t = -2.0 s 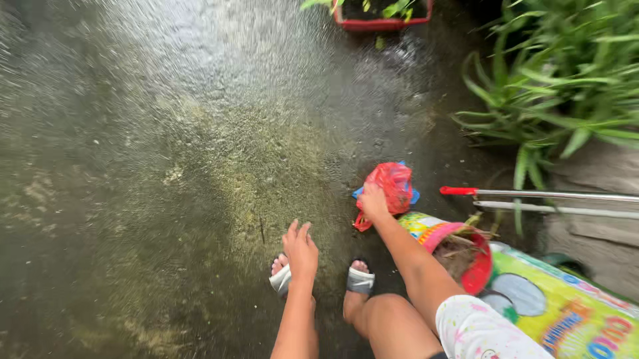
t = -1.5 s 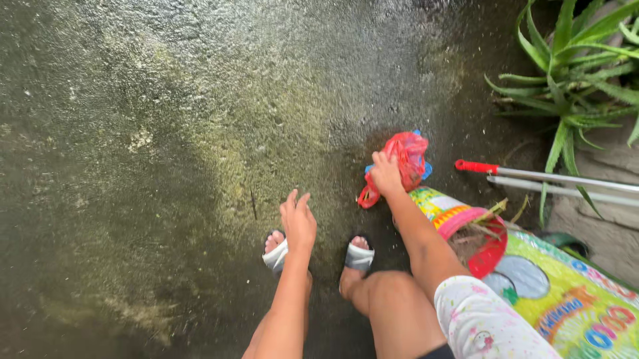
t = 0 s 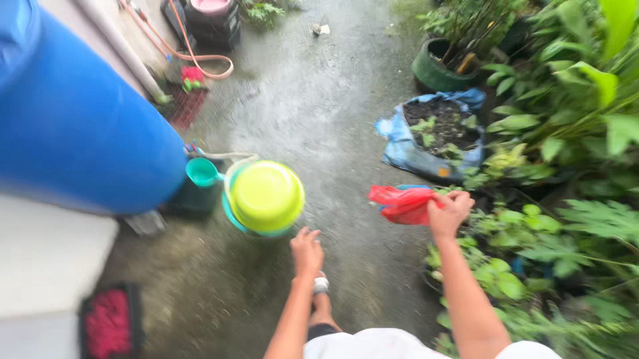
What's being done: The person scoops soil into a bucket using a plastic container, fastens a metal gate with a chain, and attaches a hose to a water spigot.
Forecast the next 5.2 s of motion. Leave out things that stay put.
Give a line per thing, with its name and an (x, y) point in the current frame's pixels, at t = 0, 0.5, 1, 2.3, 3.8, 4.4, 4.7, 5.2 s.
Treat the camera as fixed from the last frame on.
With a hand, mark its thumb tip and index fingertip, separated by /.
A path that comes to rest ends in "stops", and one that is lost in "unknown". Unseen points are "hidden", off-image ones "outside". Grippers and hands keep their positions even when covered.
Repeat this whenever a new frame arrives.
red and blue plastic bags: (404, 204) (373, 84) (307, 27) (206, 62) hidden hidden hidden hidden
left hand: (317, 253)/(318, 243) (303, 127)/(303, 119) (268, 84)/(267, 79) (209, 52)/(206, 53) outside outside outside outside
right hand: (432, 203)/(436, 200) (389, 74)/(391, 69) (316, 18)/(317, 16) (213, 58)/(214, 57) outside outside outside outside

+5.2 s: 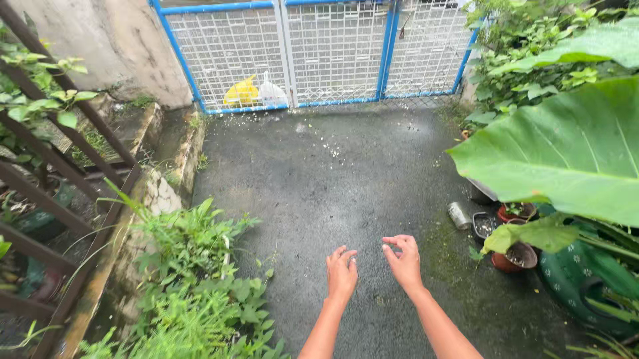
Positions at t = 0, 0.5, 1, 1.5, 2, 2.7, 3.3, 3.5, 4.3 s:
left hand: (353, 260)/(355, 252) (350, 158)/(350, 154) (374, 98)/(375, 95) (366, 62)/(366, 59) (365, 35)/(366, 33) (387, 18)/(383, 19) stops
right hand: (385, 239)/(385, 230) (375, 143)/(376, 139) (399, 92)/(403, 93) (381, 57)/(383, 54) (381, 29)/(383, 22) (392, 18)/(393, 20) (393, 15)/(396, 9) (393, 13)/(397, 6) (389, 16)/(393, 9)

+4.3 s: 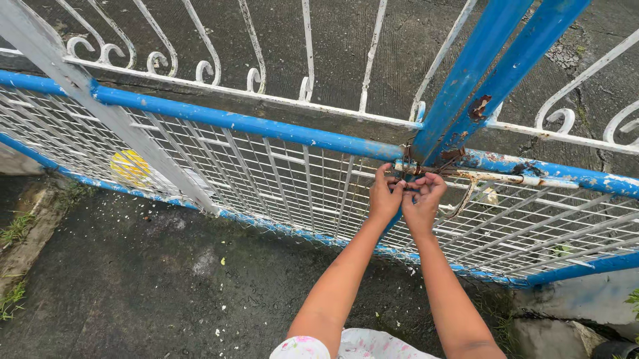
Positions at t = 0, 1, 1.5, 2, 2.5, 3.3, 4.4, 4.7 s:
rusty chain with padlock: (407, 172) (415, 167) (439, 180) (443, 188) (457, 179) (335, 159) stops
left hand: (401, 184)/(388, 165) (375, 135)/(383, 128) (400, 141)/(400, 140) (436, 199)/(443, 213) (454, 213)/(455, 213) (323, 188)/(328, 179) (336, 172)/(330, 162) (337, 169)/(330, 158)
right hand: (405, 190)/(426, 175) (432, 212)/(445, 198) (441, 227)/(462, 214) (461, 225)/(467, 199) (512, 148)/(492, 140) (345, 139)/(341, 135) (343, 115)/(350, 119) (395, 172)/(398, 158)

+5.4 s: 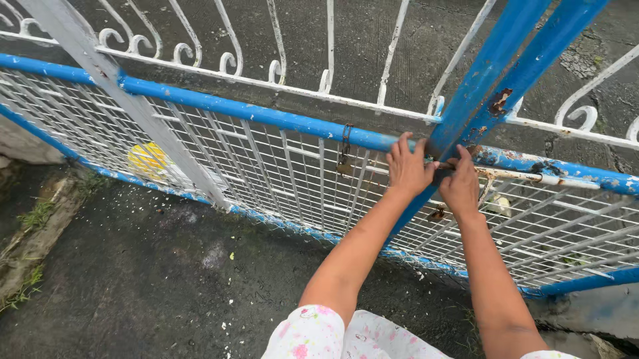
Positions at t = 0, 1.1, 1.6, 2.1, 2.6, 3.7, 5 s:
left hand: (435, 165)/(423, 141) (432, 180)/(416, 154) (270, 256)/(267, 247) (144, 347)/(139, 343) outside unknown
right hand: (450, 175)/(461, 145) (458, 191)/(469, 167) (347, 244)/(346, 226) (209, 300)/(191, 293) outside unknown

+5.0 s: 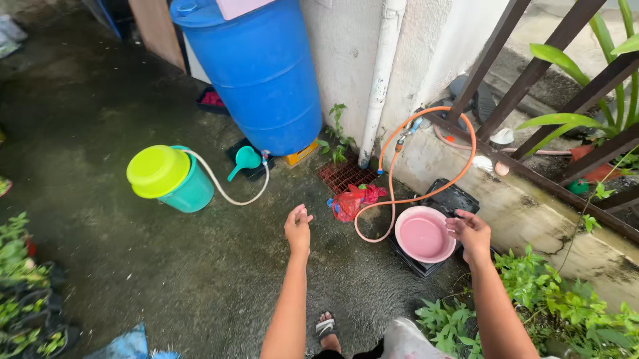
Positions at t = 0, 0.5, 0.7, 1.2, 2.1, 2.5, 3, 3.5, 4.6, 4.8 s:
orange garden hose: (419, 198) (419, 198) (419, 198) (419, 198) (419, 198) (433, 205) (430, 198) (427, 196) stops
left hand: (303, 210)/(302, 205) (334, 154)/(337, 155) (337, 156)/(340, 157) (351, 155)/(361, 160) (373, 177)/(383, 181) (375, 186)/(380, 185) (373, 183)/(377, 184) (366, 188)/(367, 188) (364, 198)/(365, 197) (359, 206)/(364, 197)
right hand: (454, 221)/(454, 212) (423, 156)/(429, 153) (403, 146)/(411, 142) (401, 138)/(412, 124) (400, 165)/(403, 165) (380, 179)/(380, 175) (368, 183)/(367, 179) (363, 181)/(364, 177) (363, 185)/(362, 181) (363, 186)/(364, 183)

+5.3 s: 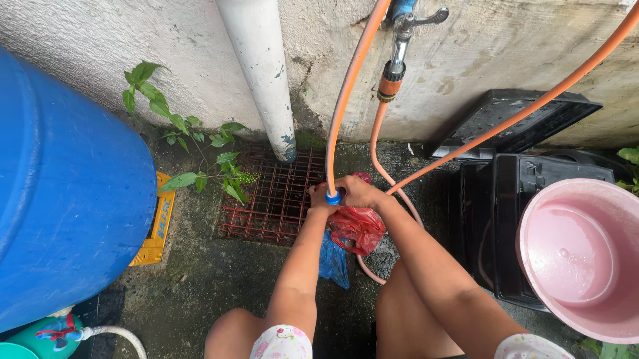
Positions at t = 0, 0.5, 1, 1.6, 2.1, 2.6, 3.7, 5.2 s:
red and blue plastic bags: (351, 231) (335, 251) (342, 256) (354, 223) (345, 211) (359, 223) (351, 225) (347, 232)
left hand: (341, 201)/(337, 189) (317, 231)/(317, 222) (335, 221)/(337, 217) (345, 214)/(347, 193) (329, 200)/(330, 197) (340, 220)/(343, 205) (327, 191)/(330, 194) (335, 200)/(338, 195)

